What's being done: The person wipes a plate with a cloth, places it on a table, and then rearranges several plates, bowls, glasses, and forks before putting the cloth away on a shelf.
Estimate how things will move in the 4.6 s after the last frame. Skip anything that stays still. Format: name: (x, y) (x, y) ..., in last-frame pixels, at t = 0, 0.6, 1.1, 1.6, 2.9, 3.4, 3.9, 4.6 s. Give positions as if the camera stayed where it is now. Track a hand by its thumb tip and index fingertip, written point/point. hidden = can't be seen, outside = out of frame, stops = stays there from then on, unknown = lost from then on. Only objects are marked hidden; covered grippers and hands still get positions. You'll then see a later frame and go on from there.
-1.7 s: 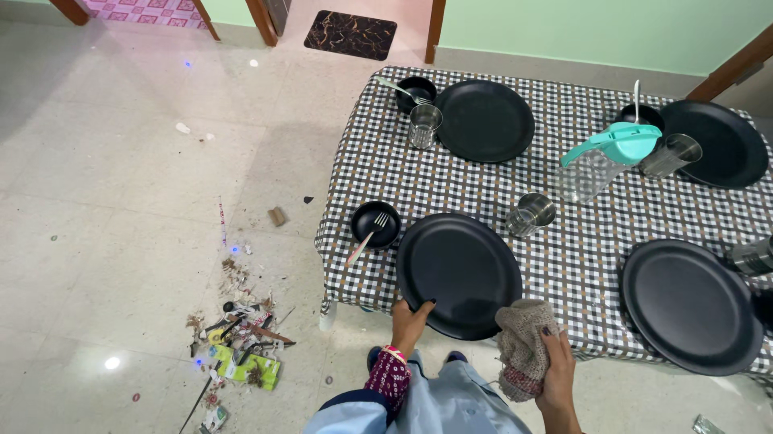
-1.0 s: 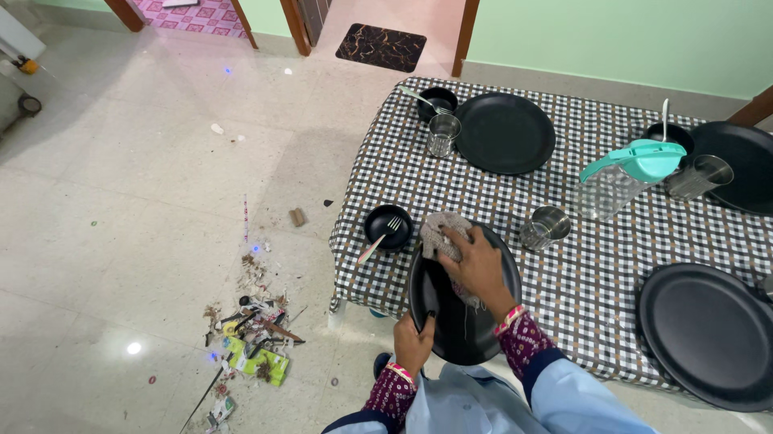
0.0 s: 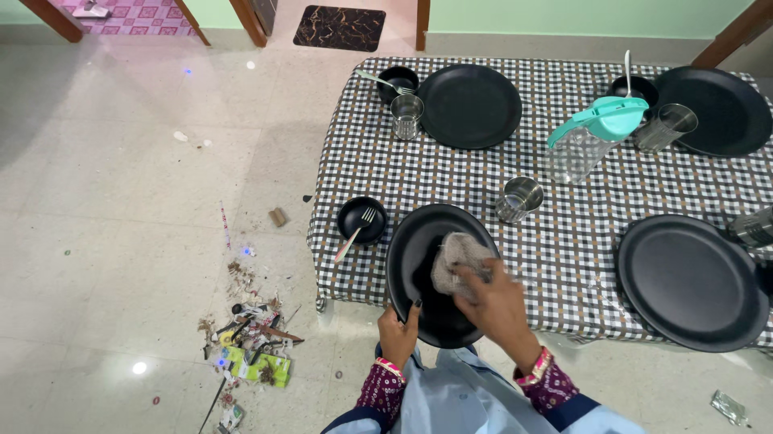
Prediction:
grey-brown woven cloth: (459, 262) (478, 247) (543, 345) (475, 269) (487, 315) (466, 278) (445, 300) (538, 317)
left hand: (417, 302)/(414, 301) (420, 305)/(415, 305) (411, 299)/(411, 306) (411, 308)/(415, 323) (412, 301)/(419, 317) (410, 301)/(417, 317) (403, 297)/(412, 318) (398, 292)/(411, 306)
right hand: (458, 296)/(460, 267) (469, 250)/(472, 229) (527, 323)/(540, 316) (468, 283)/(470, 253) (488, 351)/(474, 323) (469, 290)/(464, 262) (447, 343)/(427, 316) (536, 352)/(528, 328)

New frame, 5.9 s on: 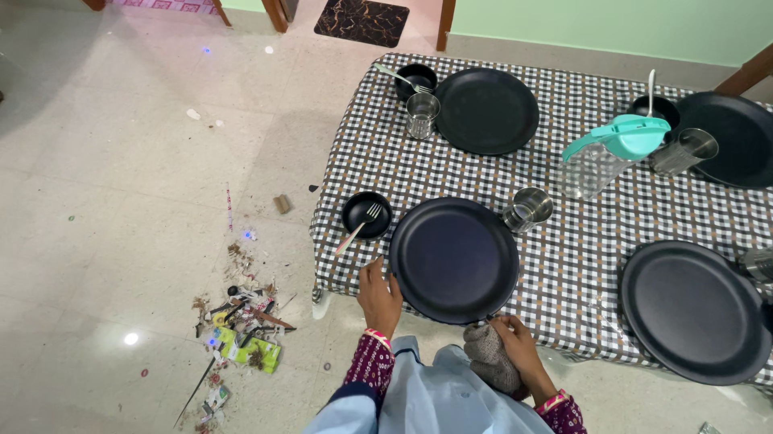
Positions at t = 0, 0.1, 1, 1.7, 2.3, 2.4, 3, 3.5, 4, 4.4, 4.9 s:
grey-brown woven cloth: (488, 356) (487, 350) (482, 345) (481, 339) (477, 344) (478, 348) (448, 360) (374, 411) outside outside outside
small black bowl: (367, 215) (367, 215) (361, 227) stops
steel fork: (359, 229) (359, 229) (350, 239) stops
left hand: (392, 276)/(379, 259) (387, 256)/(379, 236) (365, 265)/(366, 249) (361, 268)/(365, 250) (366, 264)/(367, 247) (369, 266)/(367, 246) (403, 322)/(381, 289) (342, 417)/(345, 406) outside outside outside
right hand: (494, 322)/(492, 328) (497, 316)/(491, 318) (494, 312)/(486, 314) (493, 304)/(487, 308) (494, 311)/(493, 301) (495, 316)/(493, 308) (478, 331)/(461, 328) (378, 384)/(366, 371) outside outside outside

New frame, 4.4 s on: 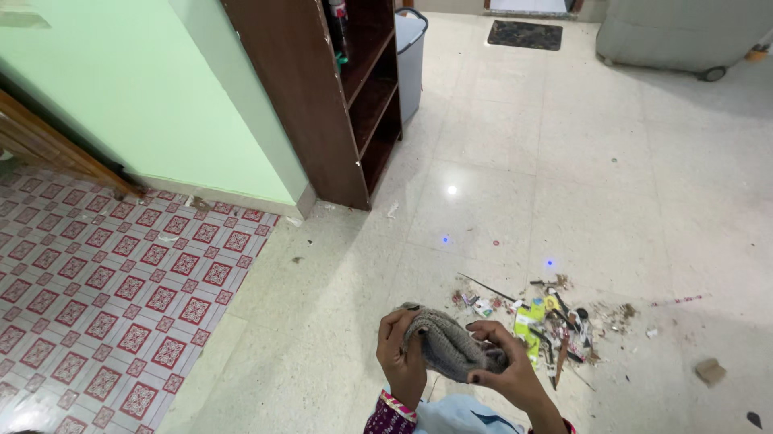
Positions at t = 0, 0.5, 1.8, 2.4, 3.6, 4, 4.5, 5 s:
grey-brown woven cloth: (449, 345) (449, 205) outside outside hidden hidden hidden hidden
left hand: (416, 328)/(417, 311) (420, 197)/(421, 185) outside outside (441, 183)/(440, 198) (466, 291)/(466, 311) outside outside
right hand: (470, 370)/(478, 335) (473, 206)/(473, 198) outside outside (414, 190)/(412, 192) (459, 309)/(460, 319) outside outside

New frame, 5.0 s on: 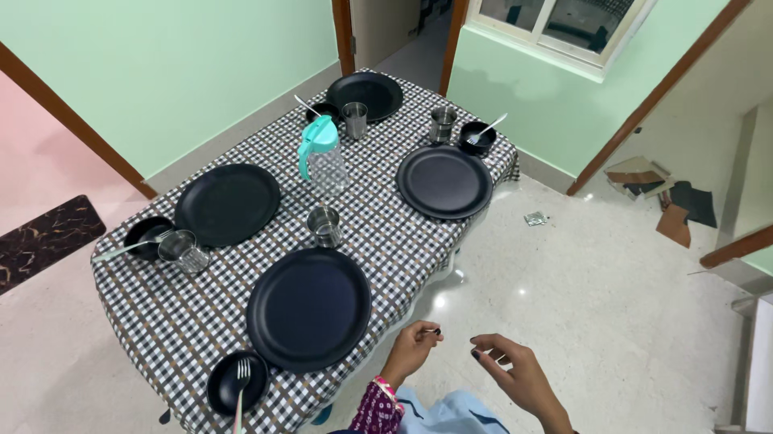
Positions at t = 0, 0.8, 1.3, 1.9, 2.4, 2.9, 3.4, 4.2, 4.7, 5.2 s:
small black bowl: (477, 137) (477, 137) (477, 137) (477, 137) (480, 133) (480, 131) (480, 126) (489, 115) stops
steel fork: (487, 129) (487, 129) (487, 129) (487, 129) (479, 131) (483, 127) (483, 118) (502, 93) stops
left hand: (434, 334)/(438, 328) (436, 215)/(421, 215) (420, 207)/(408, 204) (409, 203)/(397, 199) (434, 209)/(406, 205) (447, 208)/(416, 207) stops
right hand: (479, 360)/(472, 348) (481, 166)/(478, 166) (476, 166)/(477, 157) (470, 167)/(472, 160) (483, 146)/(476, 115) (493, 140)/(473, 117) (478, 138)/(479, 113) (457, 119)/(443, 95) (464, 115)/(447, 98) (460, 112)/(442, 96)

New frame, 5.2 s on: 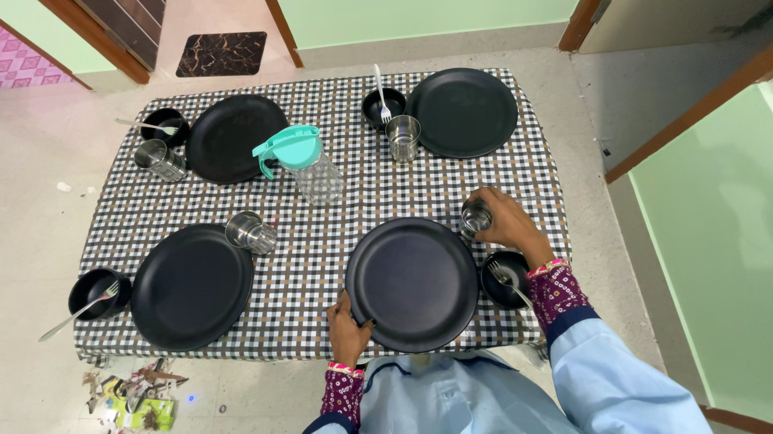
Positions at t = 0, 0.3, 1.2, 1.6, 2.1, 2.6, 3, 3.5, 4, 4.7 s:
small black bowl: (99, 294) (99, 294) (99, 294) (99, 294) (99, 294) (99, 294) (99, 294) (99, 294) (99, 289) (118, 289)
steel fork: (81, 310) (81, 310) (81, 310) (81, 310) (81, 310) (81, 310) (81, 310) (81, 310) (88, 289) (107, 288)
steel fork: (510, 283) (510, 283) (510, 283) (505, 283) (500, 288) (482, 311) hidden hidden hidden hidden
left hand: (369, 324)/(345, 290) (370, 326)/(343, 292) (372, 324)/(345, 298) (371, 324)/(344, 300) (373, 323)/(342, 302) (306, 374)/(281, 362) outside (106, 384)/(75, 376) (75, 321)/(44, 281) (94, 313)/(67, 269)
right hand: (477, 240)/(471, 201) (477, 239)/(470, 194) (498, 285)/(519, 237) (496, 312)/(513, 253) (486, 307)/(516, 257) (385, 330)/(388, 293) (234, 395)/(229, 363) (198, 346)/(218, 301) (212, 304)/(235, 263) (210, 303)/(232, 263)

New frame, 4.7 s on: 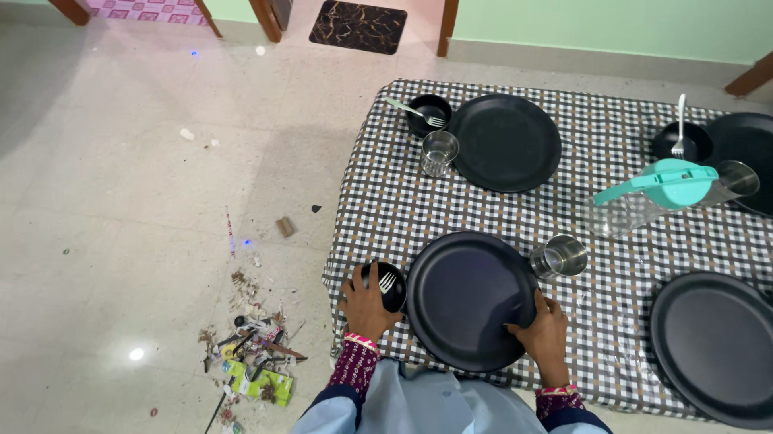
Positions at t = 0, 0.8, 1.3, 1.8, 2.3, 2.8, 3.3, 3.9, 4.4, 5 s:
large black plate: (472, 300) (475, 306) (477, 309) (477, 309) (477, 309) (477, 309) (479, 309) (492, 316) stops
small black bowl: (382, 287) (388, 286) (390, 286) (391, 285) (393, 286) (393, 286) (391, 287) (404, 290) stops
steel fork: (383, 286) (391, 285) (392, 284) (392, 284) (393, 283) (393, 282) (393, 285) (406, 288) stops
steel drinking glass: (558, 258) (558, 258) (558, 258) (541, 237) (422, 228) (412, 236) (418, 237) stops
left hand: (397, 317)/(373, 265) (406, 318)/(382, 264) (406, 319)/(384, 264) (405, 320)/(381, 264) (405, 317)/(379, 263) (404, 317)/(379, 263) (405, 318)/(382, 263) (417, 322)/(400, 265) stops
right hand: (509, 329)/(540, 291) (511, 341)/(546, 309) (546, 295)/(599, 281) (519, 243)/(568, 215) (411, 239)/(431, 202) (400, 255)/(419, 212) (533, 304)/(552, 293) (552, 319)/(569, 316) stops

